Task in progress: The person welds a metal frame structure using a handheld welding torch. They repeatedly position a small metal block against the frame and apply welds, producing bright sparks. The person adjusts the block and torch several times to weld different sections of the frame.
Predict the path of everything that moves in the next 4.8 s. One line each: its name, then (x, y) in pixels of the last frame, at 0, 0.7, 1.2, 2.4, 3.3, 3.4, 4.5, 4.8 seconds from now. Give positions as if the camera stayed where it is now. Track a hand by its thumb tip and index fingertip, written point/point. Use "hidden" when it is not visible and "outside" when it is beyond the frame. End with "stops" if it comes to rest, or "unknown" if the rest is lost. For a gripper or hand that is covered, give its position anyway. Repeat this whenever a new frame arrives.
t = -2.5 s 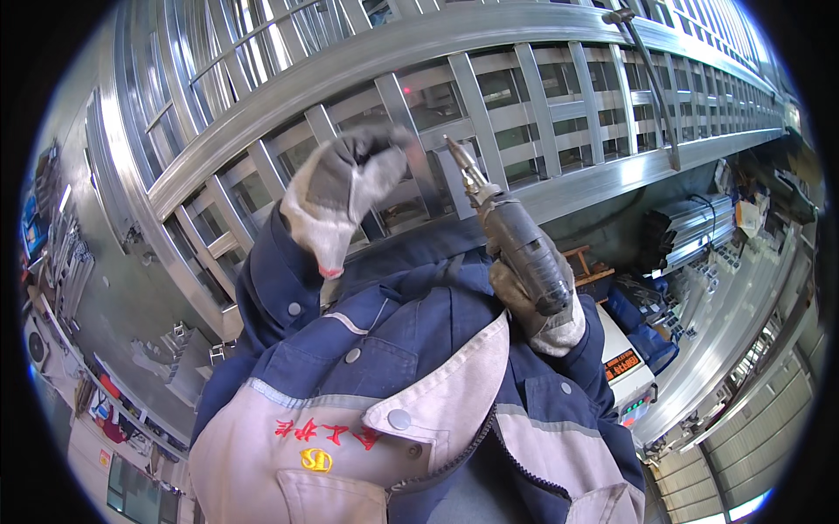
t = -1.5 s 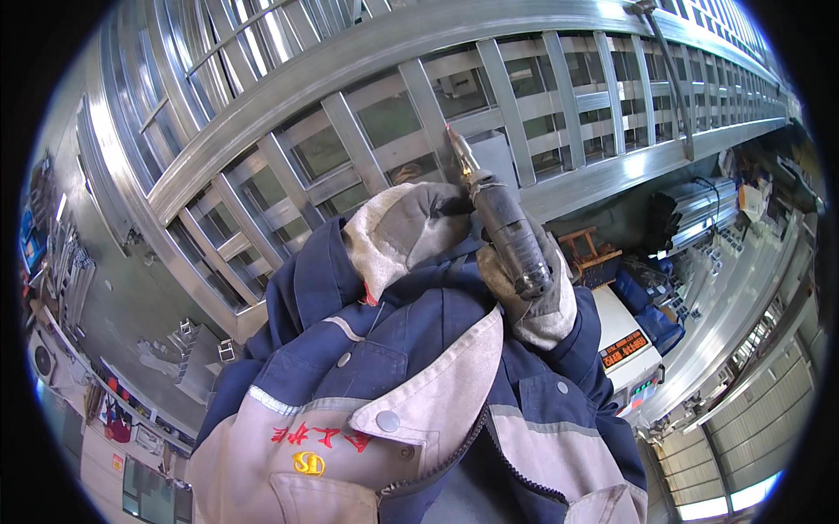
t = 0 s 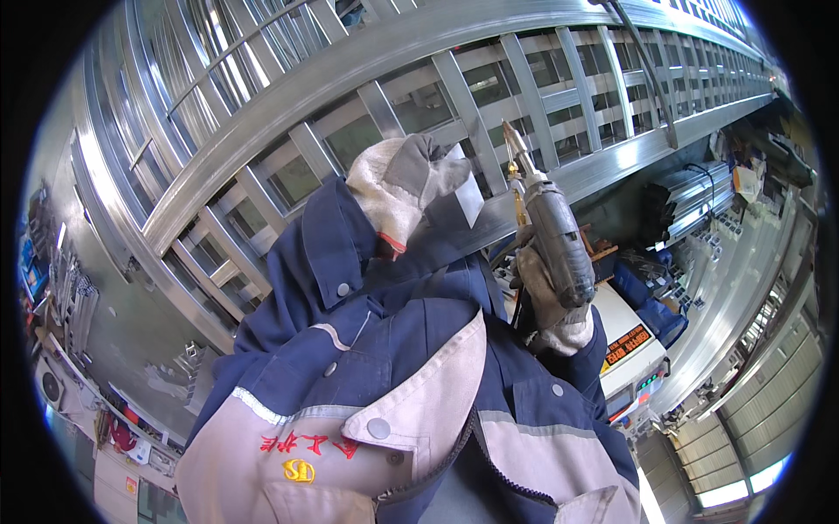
handheld welding torch: (549, 223) (544, 214) (516, 210) (483, 221) (483, 224) (484, 224) (485, 236) (508, 239)
small rectangular metal block: (465, 191) (465, 190) (380, 208) (373, 208) (375, 209) (375, 209) (370, 205) (367, 202)
left hand: (452, 176)/(457, 170) (438, 171)/(449, 158) (348, 212)/(345, 190) (341, 206)/(346, 191) (341, 203)/(347, 190) (340, 202)/(346, 189) (334, 201)/(336, 182) (329, 203)/(332, 177)
right hand: (522, 256)/(524, 232) (520, 245)/(520, 228) (493, 257)/(496, 228) (464, 266)/(469, 224) (464, 268)/(472, 219) (464, 269)/(472, 220) (470, 280)/(474, 223) (493, 283)/(496, 240)

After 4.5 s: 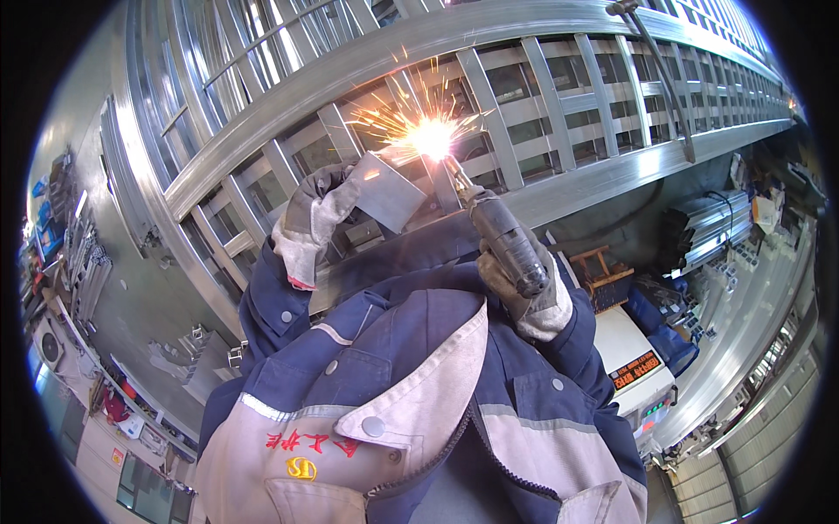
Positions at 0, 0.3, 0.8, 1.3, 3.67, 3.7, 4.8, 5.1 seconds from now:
handheld welding torch: (498, 229) (521, 234) (587, 219) (637, 202) (658, 186) (660, 186) (638, 162) (640, 161)
small rectangular metal block: (388, 193) (387, 191) (386, 174) (609, 162) (601, 130) stops
left hand: (354, 184)/(358, 168) (349, 185)/(354, 162) (343, 178)/(342, 153) (560, 138)/(536, 117) (541, 87)/(547, 84) (542, 93)/(546, 89) (542, 97)/(535, 92) (542, 98)/(535, 94)
right hand: (480, 272)/(488, 216) (503, 276)/(509, 235) (568, 247)/(569, 224) (623, 228)/(624, 206) (646, 209)/(641, 192) (647, 209)/(643, 192) (633, 190)/(628, 154) (633, 193)/(626, 156)

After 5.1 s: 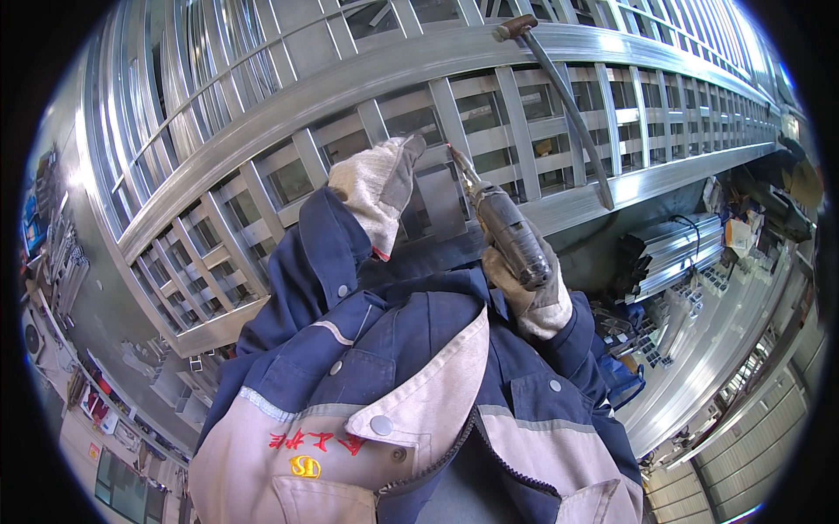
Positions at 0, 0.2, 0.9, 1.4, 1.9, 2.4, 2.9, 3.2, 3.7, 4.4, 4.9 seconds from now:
handheld welding torch: (505, 224) (502, 224) (502, 227) (502, 233) (503, 239) (512, 245) (479, 264) (455, 253) stops
left hand: (407, 154)/(410, 145) (408, 155)/(410, 147) (408, 154)/(409, 148) (410, 160)/(410, 151) (400, 155)/(404, 144) (401, 155)/(411, 145) (360, 156)/(375, 134) (287, 103)/(289, 83) (279, 102)/(279, 83) stops
right hand: (484, 264)/(492, 217) (481, 264)/(491, 218) (481, 266)/(490, 221) (484, 271)/(492, 225) (484, 278)/(497, 225) (486, 284)/(495, 246) (453, 307)/(466, 255) (430, 291)/(446, 241) stops

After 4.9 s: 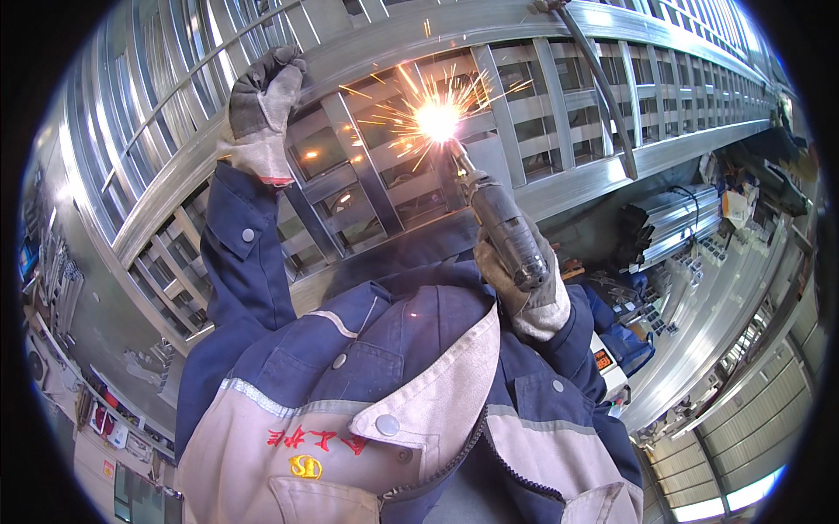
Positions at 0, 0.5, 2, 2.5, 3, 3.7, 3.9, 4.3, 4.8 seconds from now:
handheld welding torch: (499, 220) (500, 226) (539, 261) (581, 263) (607, 247) (630, 236) stops
small rectangular metal block: (489, 159) (489, 159) (489, 159) (489, 159) (485, 174) (472, 163) (470, 166) (435, 164) (440, 179)
left hand: (295, 67)/(294, 51) (291, 67)/(291, 49) (277, 55)/(281, 43) (277, 54)/(279, 44) (468, 134)/(458, 118) (457, 129)/(434, 131) (460, 130)/(430, 122) (399, 135)/(389, 131) (394, 187)/(383, 156)
right hand: (479, 257)/(491, 205) (479, 263)/(493, 210) (513, 295)/(528, 248) (555, 290)/(573, 257) (589, 274)/(603, 235) (617, 260)/(627, 228) (615, 252)/(623, 221) (618, 255)/(623, 232) (617, 257)/(623, 235)

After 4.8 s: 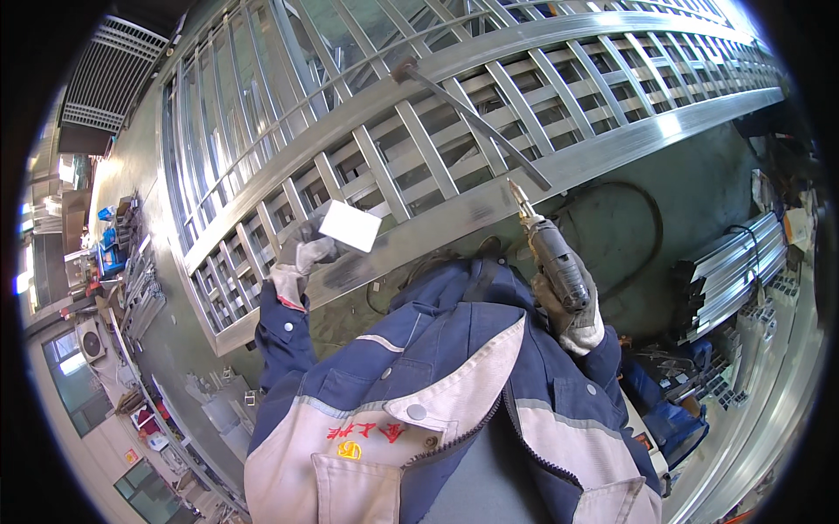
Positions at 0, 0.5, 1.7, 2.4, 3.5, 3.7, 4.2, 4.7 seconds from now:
handheld welding torch: (553, 253) (564, 271) (565, 261) (565, 257) (568, 238) (574, 231) (557, 187) (524, 166)
small rectangular metal block: (350, 227) (394, 198) (460, 163) (466, 160) stops
hammer with long metal handle: (476, 121) (476, 121) (476, 121) (475, 122) (421, 76) (421, 69) (401, 79) (401, 79)
left hand: (328, 236)/(331, 218) (382, 184)/(389, 172) (456, 138)/(452, 142) (440, 91)/(448, 93) (373, 114)/(368, 101) (366, 92)/(379, 88) (433, 144)/(443, 138) (440, 157)/(448, 142)
right hand: (537, 282)/(546, 256) (546, 300)/(562, 260) (544, 289)/(564, 250) (543, 280)/(562, 249) (547, 264)/(563, 236) (551, 256)/(562, 232) (541, 214)/(543, 201) (511, 195)/(516, 175)

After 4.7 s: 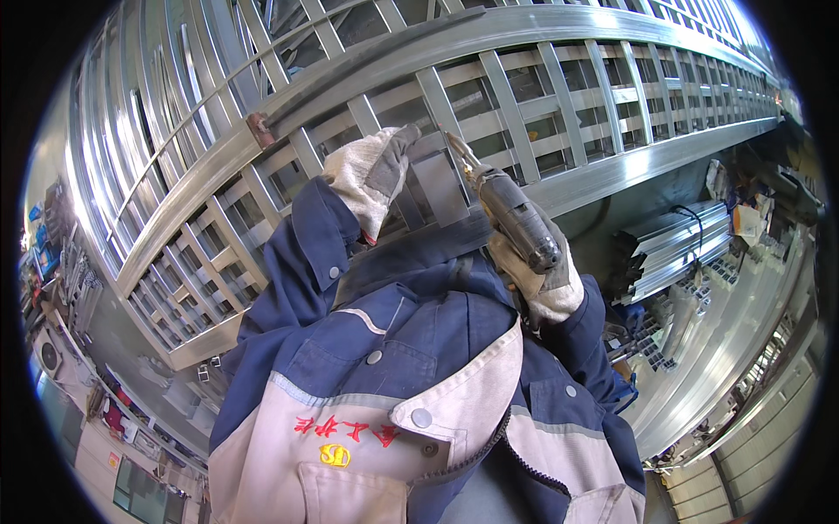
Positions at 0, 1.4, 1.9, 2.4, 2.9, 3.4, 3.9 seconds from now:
handheld welding torch: (509, 207) (503, 208) (504, 214) (506, 219) (506, 224) (531, 231) (489, 219)
left hand: (397, 155)/(408, 136) (401, 162)/(407, 147) (400, 161)/(407, 144) (405, 159)/(412, 138) (404, 156)/(410, 140) (388, 176)/(392, 142) (487, 308)/(508, 303)
right hand: (492, 247)/(496, 210) (481, 246)/(491, 202) (484, 250)/(495, 207) (487, 255)/(497, 211) (487, 264)/(497, 214) (510, 266)/(513, 237) (462, 267)/(465, 227)

